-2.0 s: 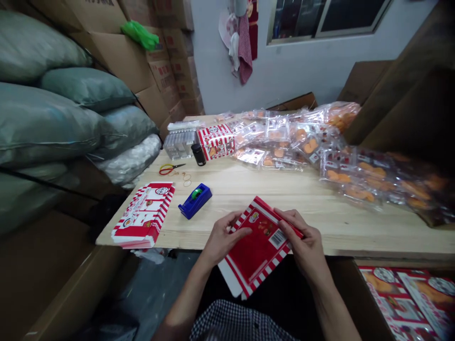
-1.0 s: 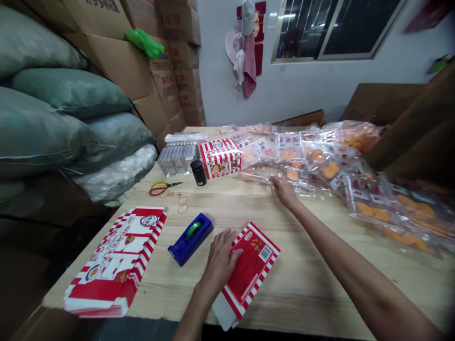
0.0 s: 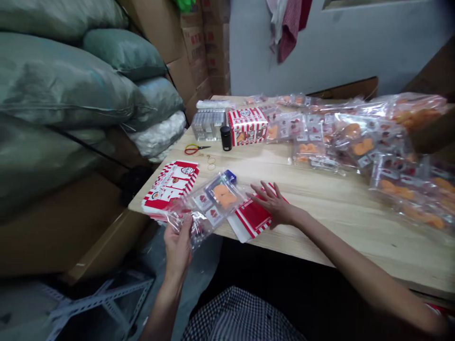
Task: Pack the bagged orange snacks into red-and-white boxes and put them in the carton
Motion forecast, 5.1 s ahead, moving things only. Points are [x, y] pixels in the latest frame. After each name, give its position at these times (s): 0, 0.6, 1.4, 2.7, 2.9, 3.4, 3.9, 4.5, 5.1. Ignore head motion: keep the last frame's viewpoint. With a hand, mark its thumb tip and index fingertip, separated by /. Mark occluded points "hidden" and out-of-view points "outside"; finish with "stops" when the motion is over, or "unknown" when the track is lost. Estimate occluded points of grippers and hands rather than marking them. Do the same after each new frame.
red-and-white snack box: [256, 214] [271, 222] [276, 224] [300, 221] [305, 232] [304, 234] [300, 232] [301, 273] [279, 306]
clear pack of orange snacks: [206, 206] [218, 238] [224, 231] [297, 206] [305, 222] [305, 227] [299, 221] [304, 247] hidden
left hand: [191, 216]/[185, 209] [206, 240]/[207, 234] [216, 230]/[222, 222] [287, 224]/[277, 193] [300, 231]/[302, 219] [289, 217]/[290, 224] [282, 214]/[290, 213] [272, 232]/[278, 234] [267, 261]/[275, 259]
right hand: [272, 227]/[249, 194] [269, 239]/[256, 204] [273, 242]/[263, 206] [274, 234]/[332, 218] [308, 238]/[341, 218] [329, 230]/[326, 233] [326, 226]/[325, 227] [344, 257]/[320, 233] [303, 272]/[296, 265]

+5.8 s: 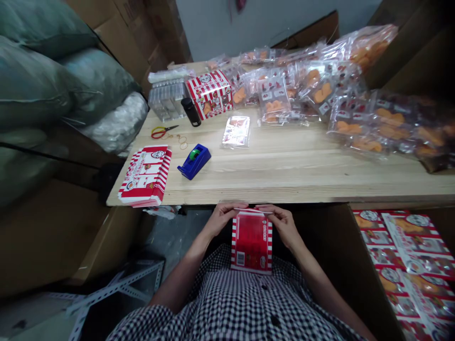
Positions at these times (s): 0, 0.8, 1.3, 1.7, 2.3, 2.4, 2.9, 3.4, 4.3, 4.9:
red-and-white snack box: [252, 240] [253, 235] [253, 240] [254, 237] [253, 238] [254, 242] [251, 238] [252, 243] [268, 195] [268, 180]
left hand: [240, 211]/[247, 208] [247, 206]/[253, 204] [245, 219]/[253, 207] [245, 217]/[253, 209] [243, 218]/[252, 210] [245, 220]/[253, 211] [208, 185]/[207, 173] [187, 167]/[184, 169] [202, 180]/[204, 178] [266, 176]/[244, 159]
right hand: [266, 213]/[261, 212] [262, 207]/[256, 206] [264, 213]/[256, 208] [266, 215]/[257, 210] [268, 221]/[258, 211] [270, 222]/[260, 214] [259, 214]/[250, 213] [260, 217]/[251, 214] [292, 196]/[284, 185] [276, 188]/[273, 169]

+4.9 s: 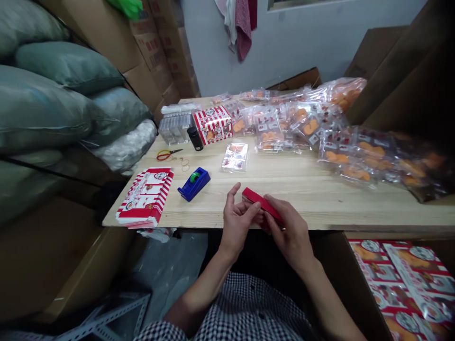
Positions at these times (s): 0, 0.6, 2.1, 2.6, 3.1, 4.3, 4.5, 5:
red-and-white snack box: [262, 207] [271, 214] outside outside stops
red-and-white snack box: [146, 194] [146, 194] hidden hidden [152, 194] [250, 244] [250, 238] [260, 216]
left hand: [259, 203]/[241, 185] [256, 215]/[256, 204] unknown
right hand: [269, 215]/[266, 197] [291, 221]/[292, 204] outside unknown

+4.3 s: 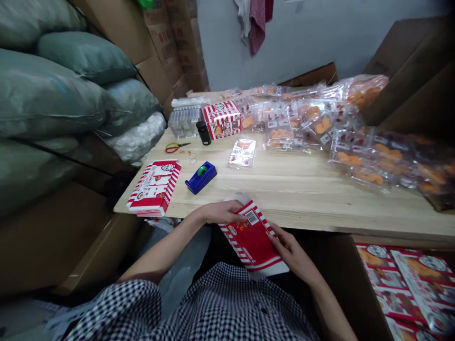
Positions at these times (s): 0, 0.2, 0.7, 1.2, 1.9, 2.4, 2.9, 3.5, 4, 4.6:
red-and-white snack box: [252, 239] [252, 232] [264, 214] [269, 212] [265, 234] [269, 240] [259, 249] [258, 253] [257, 250] [258, 255]
left hand: [252, 222]/[254, 229] [258, 214]/[260, 221] [259, 194]/[260, 183] [278, 237]/[270, 211] [261, 237]/[266, 231] [251, 225]/[243, 203] [246, 214]/[249, 216] [246, 222]/[243, 229] [248, 208]/[249, 204] [245, 220]/[254, 218]
right hand: [269, 236]/[261, 219] [249, 252]/[267, 210] [260, 225]/[283, 201] [251, 236]/[290, 210] [272, 235]/[273, 219] [274, 234]/[276, 225] [266, 239]/[268, 225] [277, 224]/[276, 226] [273, 214]/[267, 205] [274, 225]/[268, 224]

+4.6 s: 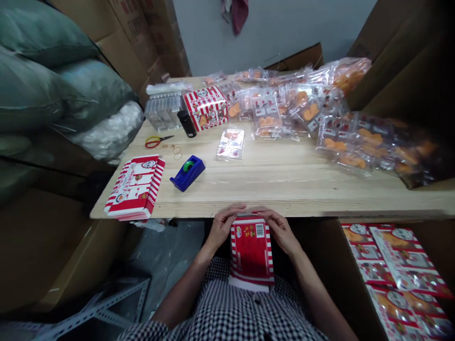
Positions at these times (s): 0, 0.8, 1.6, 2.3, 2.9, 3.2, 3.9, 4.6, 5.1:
red-and-white snack box: [252, 251] [254, 249] [253, 258] [252, 254] [258, 219] [250, 197] [252, 192] stops
clear pack of orange snacks: [231, 144] [231, 144] [231, 144] [231, 144] [231, 144] [231, 144] [231, 144] [231, 144] [231, 129]
left hand: [236, 215]/[245, 212] [246, 214]/[253, 210] [242, 237]/[250, 225] [179, 178]/[176, 181] [172, 186]/[172, 191] [205, 190]/[206, 188] [250, 188]/[230, 169] [241, 166]/[231, 148] [225, 145]/[227, 140]
right hand: [266, 217]/[260, 217] [264, 215]/[256, 212] [260, 234]/[255, 225] [265, 229]/[259, 225] [289, 201]/[291, 191] [265, 197]/[261, 190] [264, 195]/[257, 183] [284, 192]/[284, 186] [282, 194]/[288, 184]

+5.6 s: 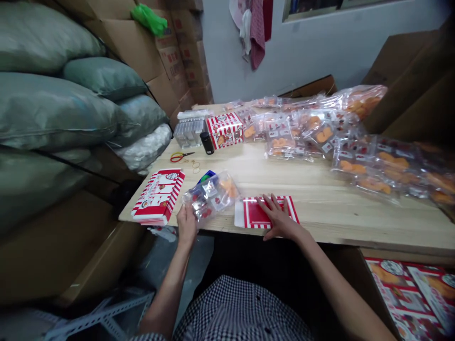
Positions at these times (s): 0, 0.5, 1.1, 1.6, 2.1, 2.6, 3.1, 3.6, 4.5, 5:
red-and-white snack box: [267, 212] [269, 215] [271, 215] [269, 215] [267, 212] [264, 239] [255, 269] stops
clear pack of orange snacks: [234, 180] [219, 220] [224, 217] [234, 210] [244, 192] [265, 216] [258, 240] stops
right hand: [266, 238]/[257, 198] [261, 237]/[256, 197] [264, 238]/[254, 201] [260, 230]/[258, 198] [252, 222]/[268, 191] [273, 231]/[292, 208] [271, 250]/[268, 237] [269, 246]/[269, 245] [279, 242]/[268, 236] [283, 239]/[276, 242]

